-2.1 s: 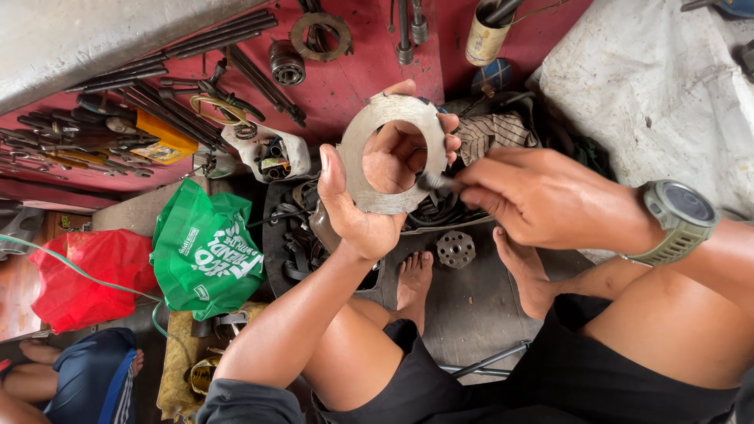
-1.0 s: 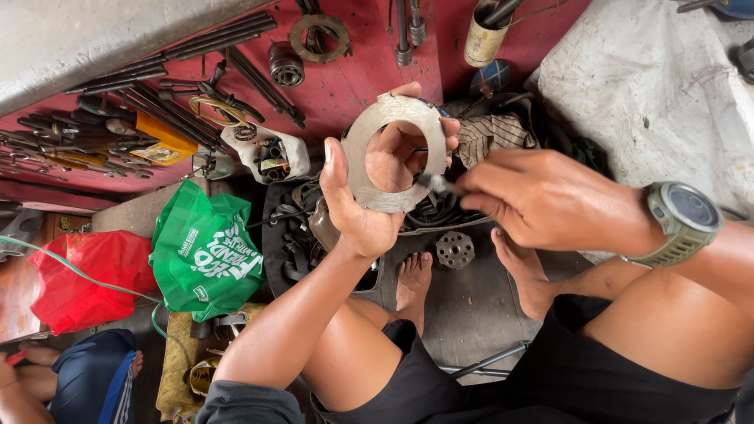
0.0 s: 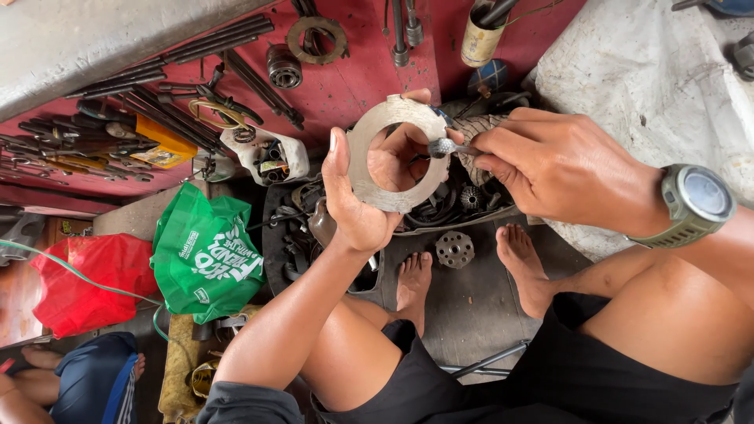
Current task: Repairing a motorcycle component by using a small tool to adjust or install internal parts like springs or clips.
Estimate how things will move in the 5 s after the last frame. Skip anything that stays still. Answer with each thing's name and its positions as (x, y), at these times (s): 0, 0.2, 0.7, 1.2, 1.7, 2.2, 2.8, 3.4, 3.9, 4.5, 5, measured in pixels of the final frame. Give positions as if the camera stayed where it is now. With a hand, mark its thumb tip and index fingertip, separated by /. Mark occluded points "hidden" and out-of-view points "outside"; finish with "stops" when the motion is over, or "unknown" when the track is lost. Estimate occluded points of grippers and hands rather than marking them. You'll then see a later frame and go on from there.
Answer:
flat metal ring plate: (398, 154) (394, 151) (393, 154) (397, 152) (396, 161) (404, 169) (397, 162) (401, 162) (399, 165) (426, 180) (409, 167)
blue-handled toothbrush: (481, 152) (473, 173) (485, 150) (466, 206) (474, 178) (480, 180) (475, 175) (472, 181) (470, 185) (483, 180) (469, 199)
left hand: (336, 132)/(432, 101) (331, 129)/(423, 96) (332, 130)/(427, 100) (335, 127)/(424, 98) (339, 128)/(430, 111) (353, 129)/(446, 124) (339, 132)/(427, 110) (343, 148)/(418, 107) (342, 146)/(418, 108) (384, 151)/(459, 131) (357, 139)/(439, 117)
right hand: (483, 158)/(483, 151) (472, 177)/(488, 172) (487, 159)/(490, 155) (473, 202)/(468, 199) (473, 182)/(480, 178) (480, 182)/(478, 177) (476, 185)/(486, 179) (473, 197)/(477, 190) (472, 198)/(473, 192) (483, 184)/(502, 189) (471, 199)/(470, 202)

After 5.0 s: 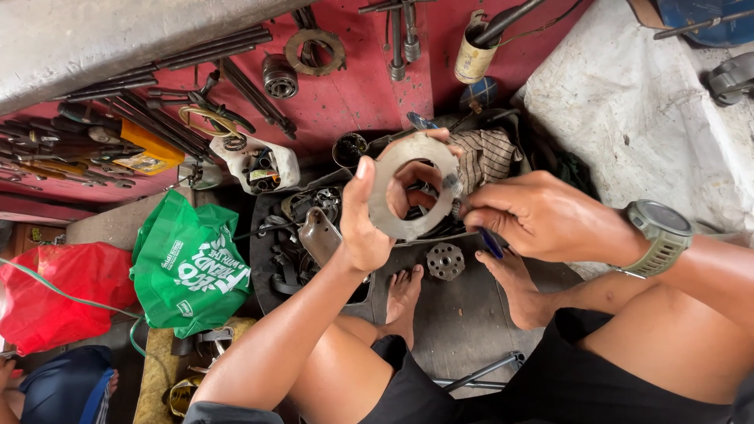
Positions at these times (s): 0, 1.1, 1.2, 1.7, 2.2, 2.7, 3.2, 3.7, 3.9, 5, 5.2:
flat metal ring plate: (415, 186) (415, 190) (411, 188) (421, 197) (422, 198) (412, 189) (419, 197) (425, 198) (424, 201) (431, 208) (415, 195)
blue-handled toothbrush: (470, 217) (473, 217) (473, 217) (474, 209) (475, 209) (476, 217) (475, 211) (489, 207) (488, 198) (487, 206) (481, 209)
left hand: (365, 158)/(444, 137) (364, 160)/(441, 139) (362, 161)/(435, 138) (376, 169)/(448, 149) (380, 169)/(449, 146) (359, 162)/(434, 133) (371, 175)/(445, 142) (382, 176)/(465, 162) (377, 176)/(462, 158) (386, 185)/(471, 155) (361, 171)/(443, 134)
right hand: (473, 217)/(470, 219) (471, 218)/(468, 226) (472, 218)/(467, 224) (479, 203)/(471, 210) (481, 205)/(473, 216) (476, 212)/(469, 224) (475, 205)/(474, 222) (496, 201)/(492, 229) (491, 195)/(490, 221) (487, 202)/(491, 230) (480, 212)/(487, 237)

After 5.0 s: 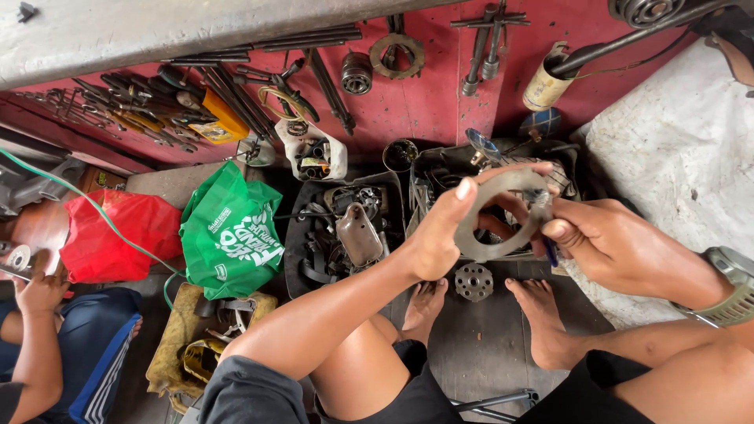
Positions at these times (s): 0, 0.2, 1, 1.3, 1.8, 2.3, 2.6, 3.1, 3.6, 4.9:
flat metal ring plate: (503, 213) (488, 198) (490, 202) (489, 198) (498, 210) (493, 202) (498, 205) (491, 200) (503, 212) (504, 200)
left hand: (471, 181)/(549, 171) (448, 164)/(523, 147) (452, 169)/(527, 151) (449, 164)/(520, 144) (468, 178)/(540, 166) (455, 169)/(529, 147) (460, 176)/(537, 155) (451, 172)/(523, 145) (472, 183)/(547, 161) (470, 166)/(538, 146)

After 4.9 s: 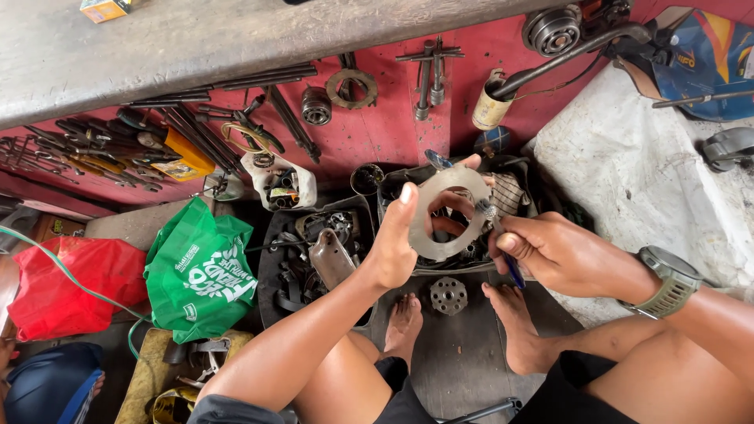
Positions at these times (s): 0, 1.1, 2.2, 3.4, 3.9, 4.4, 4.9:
flat metal ring plate: (449, 213) (449, 213) (456, 217) (465, 227) (457, 213) (470, 225) (461, 219)
blue-handled toothbrush: (502, 243) (503, 240) (503, 238) (510, 232) stops
left hand: (412, 184)/(475, 163) (409, 185)/(472, 161) (417, 187)/(479, 168) (435, 204)/(494, 182) (418, 190)/(482, 162) (445, 213)/(500, 180) (426, 203)/(491, 168)
right hand: (499, 239)/(506, 265) (501, 236)/(509, 265) (500, 233)/(504, 261) (514, 230)/(510, 256) (507, 231)/(507, 255) (514, 230)/(504, 249) (513, 231)/(508, 253)

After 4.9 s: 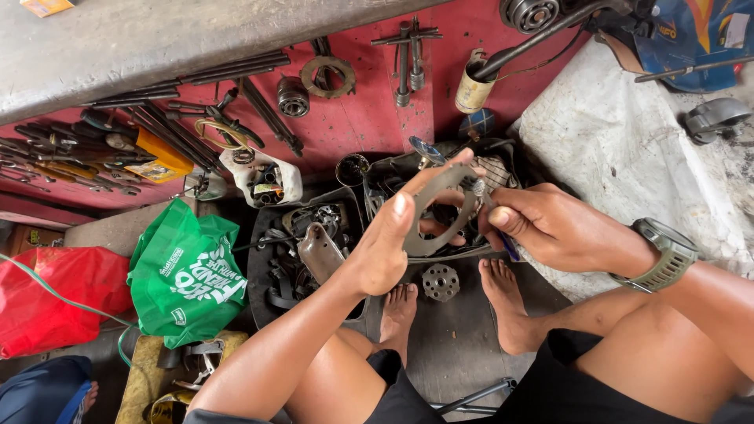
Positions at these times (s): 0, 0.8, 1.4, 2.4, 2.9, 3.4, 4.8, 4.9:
flat metal ring plate: (442, 211) (440, 207) (437, 208) (438, 214) (452, 226) (442, 217) (445, 221) (452, 228)
blue-handled toothbrush: (496, 218) (499, 215) (499, 212) (498, 212) (505, 210) (501, 206) (506, 206) (512, 206)
left hand: (403, 197)/(472, 154) (399, 184)/(466, 155) (391, 184)/(462, 154) (397, 186)/(472, 158) (427, 204)/(485, 176) (400, 194)/(476, 160) (408, 191)/(482, 168) (421, 201)/(489, 193)
right hand: (498, 218)/(495, 241) (501, 210)/(499, 236) (494, 208)/(507, 218) (495, 209)/(504, 212) (498, 210)/(510, 212) (498, 207)/(511, 208) (501, 208)/(510, 204) (503, 209)/(509, 202)

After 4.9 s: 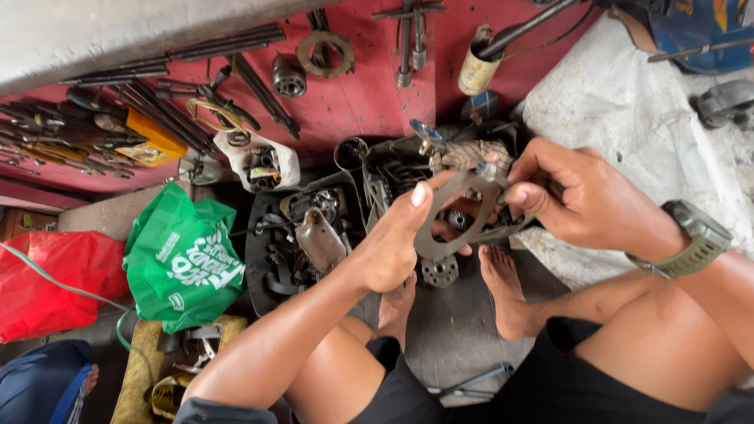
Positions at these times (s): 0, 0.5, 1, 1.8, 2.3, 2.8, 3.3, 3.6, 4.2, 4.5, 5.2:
flat metal ring plate: (457, 214) (449, 205) (452, 206) (446, 202) (458, 213) (448, 204) (448, 205) (448, 203) (453, 209) stops
left hand: (426, 185)/(496, 177) (412, 172)/(487, 152) (420, 177)/(494, 154) (412, 168)/(475, 152) (435, 182)/(476, 169) (410, 165)/(478, 156) (415, 162)/(479, 159) (415, 162)/(477, 158) (422, 170)/(485, 162) (431, 173)/(477, 170) (429, 169)/(491, 163)

